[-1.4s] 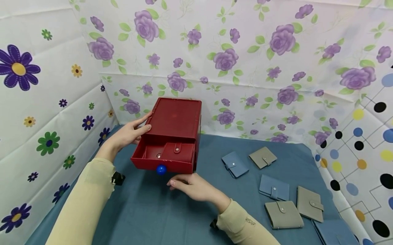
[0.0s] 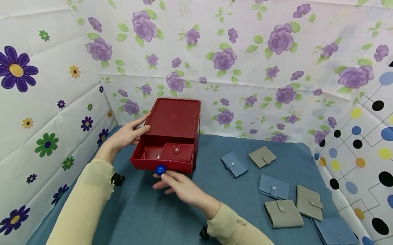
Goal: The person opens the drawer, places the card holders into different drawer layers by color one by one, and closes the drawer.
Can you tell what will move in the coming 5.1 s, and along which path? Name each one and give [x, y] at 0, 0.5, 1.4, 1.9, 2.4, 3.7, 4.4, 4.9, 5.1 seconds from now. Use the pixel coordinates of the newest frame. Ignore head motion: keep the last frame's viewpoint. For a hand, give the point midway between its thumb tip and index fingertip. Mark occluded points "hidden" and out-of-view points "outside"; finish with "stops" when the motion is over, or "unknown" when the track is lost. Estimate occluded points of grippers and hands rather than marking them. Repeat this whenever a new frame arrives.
red top drawer with blue knob: [163, 161] [163, 160] [163, 158] [164, 153] [165, 150] [168, 143] stops
right hand: [157, 174] [156, 173] [156, 168] [158, 164] [159, 160] [163, 148] stops

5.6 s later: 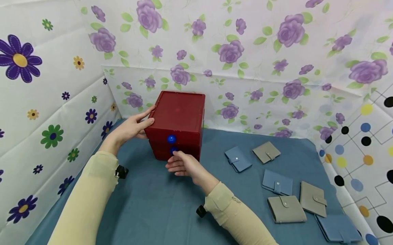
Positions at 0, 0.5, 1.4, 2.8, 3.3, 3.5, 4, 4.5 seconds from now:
red middle drawer with blue knob: [174, 148] [174, 148] [173, 149] [172, 152] [172, 154] [173, 155] [171, 159] [170, 162]
right hand: [169, 157] [172, 151] [171, 151] [169, 156] [169, 160] [169, 161] [167, 167] [167, 172]

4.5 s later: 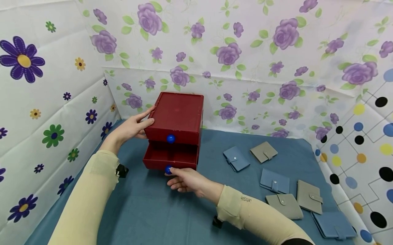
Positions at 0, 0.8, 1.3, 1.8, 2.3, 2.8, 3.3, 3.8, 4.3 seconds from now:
right hand: [167, 171] [166, 175] [166, 177] [170, 184] [199, 179] [236, 185] [266, 199] [276, 205] [277, 206]

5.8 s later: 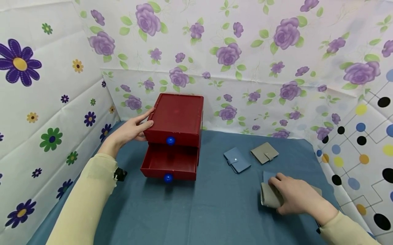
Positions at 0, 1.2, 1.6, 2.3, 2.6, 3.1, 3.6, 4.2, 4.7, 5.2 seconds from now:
gray card holder: [274, 196] [255, 180] [248, 175] [237, 171] [235, 169] [227, 165] [211, 160] [183, 158] [165, 158] [161, 158]
right hand: [268, 197] [249, 179] [243, 175] [233, 171] [230, 169] [223, 165] [207, 161] [181, 159] [165, 158] [160, 159]

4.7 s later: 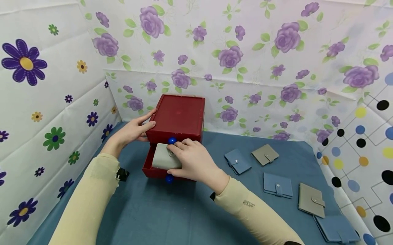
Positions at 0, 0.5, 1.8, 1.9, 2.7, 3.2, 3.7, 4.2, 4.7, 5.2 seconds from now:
gray card holder: [168, 158] [164, 158] [159, 160] [159, 161] [161, 164] [164, 165] stops
right hand: [167, 159] [162, 159] [157, 161] [157, 162] [155, 163] [155, 161] [171, 148] [182, 154] [195, 156] [211, 156]

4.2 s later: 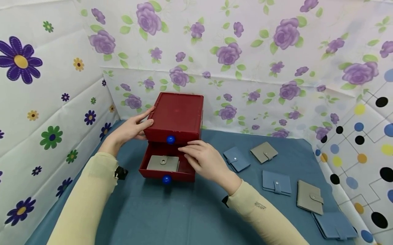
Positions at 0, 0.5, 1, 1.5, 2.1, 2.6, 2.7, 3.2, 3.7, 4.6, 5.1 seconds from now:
right hand: [181, 153] [193, 155] [209, 155] [230, 157] [259, 158] [264, 154] [264, 153] [262, 150] [259, 150] [260, 156] [260, 156]

